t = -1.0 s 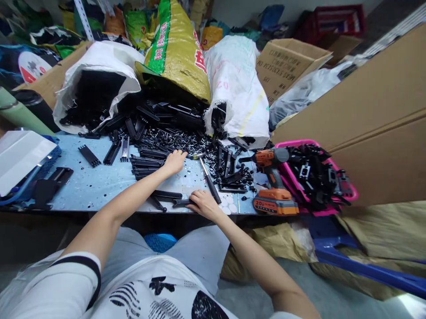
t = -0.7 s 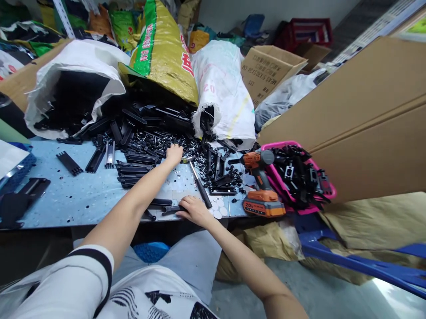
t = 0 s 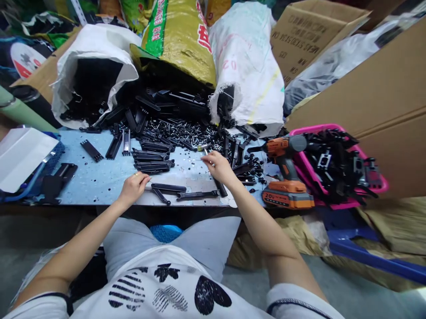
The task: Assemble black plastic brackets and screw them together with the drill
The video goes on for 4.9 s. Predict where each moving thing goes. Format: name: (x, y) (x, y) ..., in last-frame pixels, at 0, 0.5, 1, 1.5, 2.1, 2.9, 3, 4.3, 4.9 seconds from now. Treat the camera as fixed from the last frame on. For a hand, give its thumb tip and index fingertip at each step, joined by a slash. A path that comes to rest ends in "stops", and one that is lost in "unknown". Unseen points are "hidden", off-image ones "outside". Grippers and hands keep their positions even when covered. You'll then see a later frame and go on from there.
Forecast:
black plastic bracket: (168, 188) (167, 190) (168, 191) (169, 216) (156, 191) (144, 178) stops
black plastic bracket arm: (198, 195) (198, 195) (198, 195) (185, 224) hidden hidden hidden hidden hidden
left hand: (149, 178)/(149, 179) (154, 183)/(149, 186) (161, 194)/(164, 184) (166, 208)/(163, 208) (165, 202)/(165, 184) (168, 184)/(166, 174) (167, 194)/(165, 186) (163, 189)/(165, 178) (158, 190)/(158, 178)
right hand: (205, 161)/(201, 160) (187, 187)/(186, 188) (182, 193)/(181, 192) (193, 222)/(198, 212) (177, 165)/(177, 161) (225, 176)/(222, 174) (240, 182)/(238, 179) (173, 187)/(169, 174) (167, 195)/(166, 178)

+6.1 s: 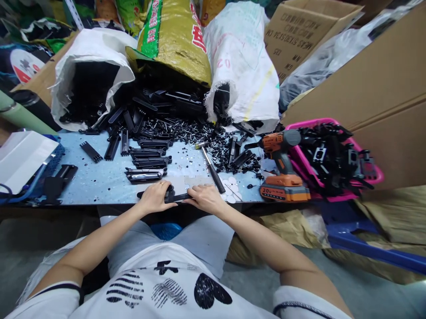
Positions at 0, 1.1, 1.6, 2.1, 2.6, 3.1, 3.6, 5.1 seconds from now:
black plastic bracket: (160, 193) (170, 190) (170, 190) (170, 190) (164, 190) (159, 191) (173, 197) (144, 188)
black plastic bracket arm: (182, 197) (197, 199) (197, 199) (197, 199) (197, 199) (197, 199) (185, 204) hidden
left hand: (177, 204)/(170, 188) (188, 143)/(190, 143) (147, 181)/(147, 184) (152, 183)/(149, 181) (150, 183)/(150, 184) (158, 198)/(158, 196) (171, 192)/(164, 195) (154, 195)/(151, 181)
right hand: (185, 200)/(191, 193) (214, 169)/(213, 168) (214, 149)/(213, 147) (186, 187)/(185, 186) (170, 194)/(168, 187) (160, 202)/(157, 187) (184, 204)/(197, 201) (221, 166)/(232, 155)

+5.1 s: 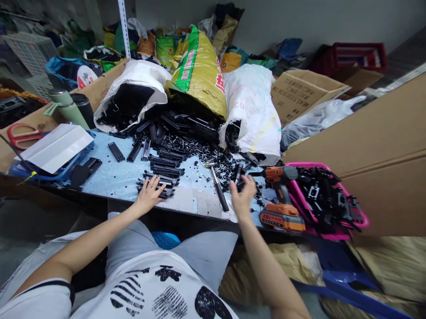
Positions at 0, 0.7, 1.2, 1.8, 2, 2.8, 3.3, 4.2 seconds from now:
orange cordless drill: (282, 195) (276, 194) (213, 146) (178, 135) (175, 138) (169, 155) (156, 161) hidden
left hand: (168, 198)/(168, 185) (183, 166)/(173, 155) (188, 170)/(179, 157) (188, 171)/(178, 158) (188, 170)/(178, 157) (178, 185)/(170, 171) (177, 185)/(170, 171) (166, 199)/(167, 181)
right hand: (233, 184)/(243, 176) (262, 182)/(267, 183) (202, 150)/(202, 146) (170, 141)/(174, 142) (169, 147)/(171, 146) (160, 163)/(163, 162) (149, 174)/(152, 171) unknown

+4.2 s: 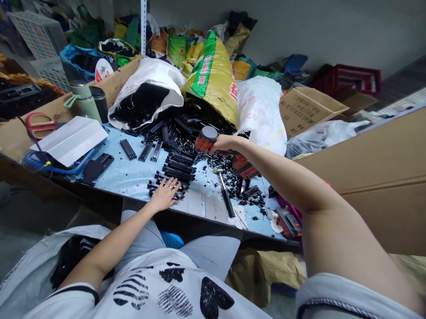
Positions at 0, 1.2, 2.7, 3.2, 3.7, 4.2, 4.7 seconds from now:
orange cordless drill: hidden (225, 165) (221, 197) (255, 201) (286, 206) stops
bunch of black plastic brackets: (174, 175) (174, 175) (174, 175) (174, 175) (174, 175) (174, 177) (165, 199)
left hand: (179, 202)/(180, 184) (178, 199)/(179, 183) (177, 199)/(178, 183) (179, 199)/(179, 183) (159, 192)/(154, 187) (158, 200)/(156, 197) (156, 208)/(157, 209)

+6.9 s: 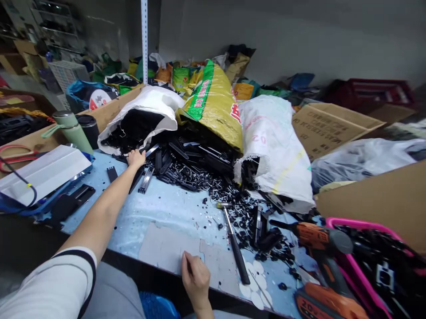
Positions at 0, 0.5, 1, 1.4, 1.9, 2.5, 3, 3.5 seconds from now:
black plastic bracket: hidden (192, 233) (192, 233) (192, 233) (193, 221) (194, 238) (204, 228) (193, 255)
small black plastic strut: hidden hidden hidden hidden hidden hidden (134, 157) (159, 228)
left hand: (147, 150)/(138, 151) (166, 179)/(160, 172) (139, 158)/(140, 155) (134, 160)/(135, 156) (134, 162)/(136, 155) (130, 162)/(137, 156) (135, 160)/(130, 155) (163, 231)/(165, 223)
right hand: (187, 260)/(182, 253) (183, 257)/(181, 255) (184, 259)/(183, 255) (184, 255)/(184, 249) (192, 226)/(195, 220) (192, 243)/(193, 241) (204, 218)/(203, 222) (194, 260)/(197, 246)

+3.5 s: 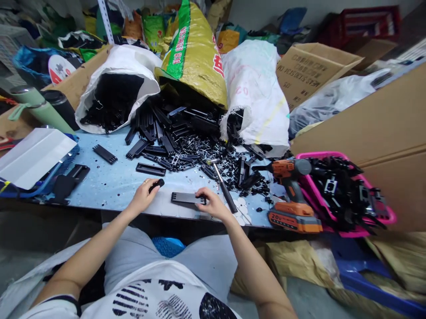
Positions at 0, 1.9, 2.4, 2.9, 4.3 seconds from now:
black plastic bracket: (188, 199) hidden (175, 197) stops
black plastic bracket arm: hidden hidden (238, 161) (199, 199) (196, 200)
right hand: (190, 202)/(191, 193) (207, 174)/(208, 165) (238, 169)/(244, 164) (204, 191)/(209, 186) (196, 204)/(201, 199)

